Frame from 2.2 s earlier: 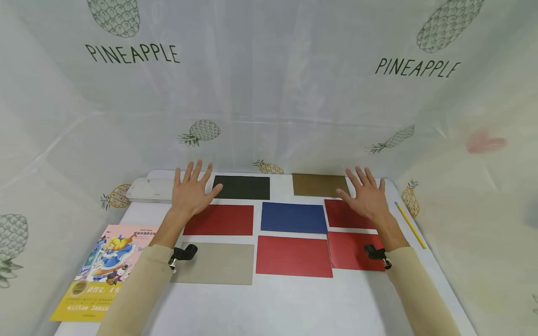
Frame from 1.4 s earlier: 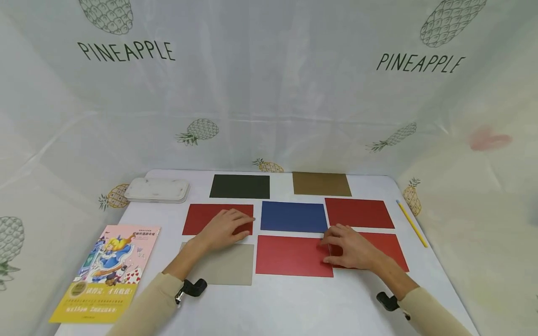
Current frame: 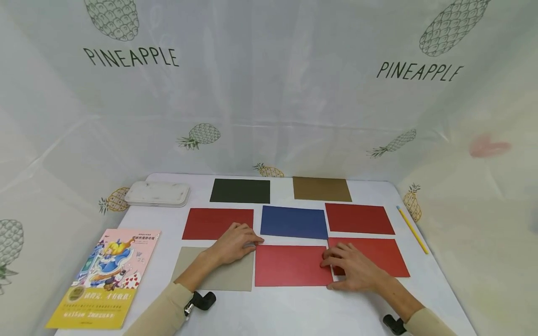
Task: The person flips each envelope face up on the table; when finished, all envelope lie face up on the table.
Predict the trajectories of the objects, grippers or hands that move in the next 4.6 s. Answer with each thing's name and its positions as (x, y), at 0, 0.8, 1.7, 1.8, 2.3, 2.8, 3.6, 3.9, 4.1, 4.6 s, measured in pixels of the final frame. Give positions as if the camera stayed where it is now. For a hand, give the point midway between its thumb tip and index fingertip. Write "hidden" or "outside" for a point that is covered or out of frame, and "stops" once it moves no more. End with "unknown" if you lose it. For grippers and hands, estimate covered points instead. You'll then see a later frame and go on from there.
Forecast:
red envelope: (293, 265) (293, 267) (293, 271) (293, 270) (293, 267) (292, 259) (292, 237) stops
left hand: (260, 249) (259, 253) (259, 254) (259, 256) (259, 252) (256, 251) (254, 245) (255, 238) stops
right hand: (327, 283) (327, 284) (327, 283) (327, 284) (328, 284) (334, 275) (336, 239) (332, 233) (330, 231) (327, 230)

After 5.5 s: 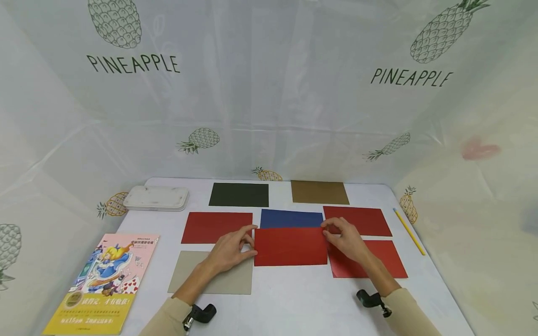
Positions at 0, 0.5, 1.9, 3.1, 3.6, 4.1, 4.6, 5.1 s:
red envelope: (290, 246) (291, 249) (291, 261) stops
left hand: (257, 244) (259, 244) (259, 255) (257, 255) (257, 245) (260, 233) (261, 221) (261, 220)
right hand: (326, 234) (323, 240) (323, 254) (323, 260) (324, 252) (329, 239) (327, 235) (324, 237)

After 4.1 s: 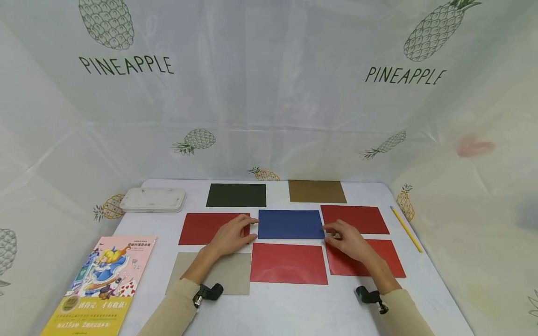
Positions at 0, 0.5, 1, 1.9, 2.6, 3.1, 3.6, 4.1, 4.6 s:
left hand: (257, 232) (259, 221) stops
right hand: (327, 238) (325, 234) (321, 236) (321, 237) (321, 238) (323, 237) (325, 232) (328, 217) (328, 213)

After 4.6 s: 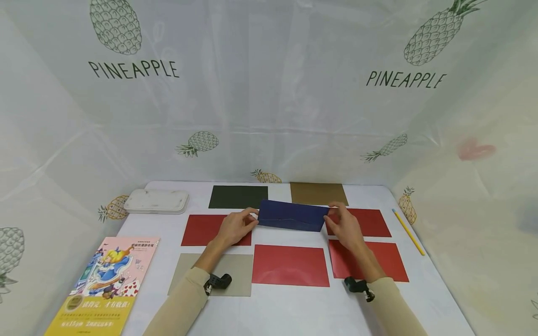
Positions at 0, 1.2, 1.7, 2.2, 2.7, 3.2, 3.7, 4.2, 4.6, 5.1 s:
blue envelope: (293, 216) (291, 219) (290, 220) (289, 224) stops
left hand: (258, 221) (261, 218) (262, 220) (261, 226) (261, 229) (261, 229) (261, 229) (250, 233) (217, 241) (192, 253)
right hand: (330, 215) (324, 218) (322, 220) (320, 226) (321, 231) (320, 231) (320, 231) (301, 238) (269, 259) (247, 284)

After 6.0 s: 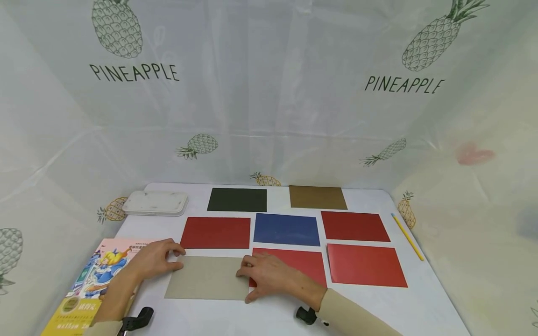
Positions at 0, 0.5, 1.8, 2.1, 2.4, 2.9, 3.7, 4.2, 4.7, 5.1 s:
beige envelope: (208, 277) (209, 277) (208, 277) (209, 277) (210, 276) (209, 271) (210, 245) (211, 248) (211, 251) (210, 261)
left hand: (182, 265) (180, 267) (175, 264) (175, 261) (174, 259) (171, 257) (167, 249) (173, 241) (175, 244) (176, 254)
right hand: (241, 295) (241, 294) (241, 293) (241, 293) (241, 295) (245, 293) (247, 251) (247, 247) (241, 249) (240, 251)

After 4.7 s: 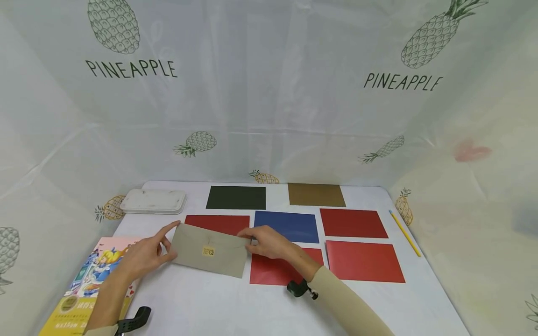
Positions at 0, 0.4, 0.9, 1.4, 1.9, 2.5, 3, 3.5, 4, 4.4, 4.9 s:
beige envelope: (210, 249) (209, 259) (208, 265) (208, 269) stops
left hand: (174, 242) (175, 252) (176, 259) (177, 263) (177, 265) unknown
right hand: (240, 246) (239, 249) (241, 253) (242, 259) (242, 263) (242, 263) (242, 263) (242, 263) (242, 245) stops

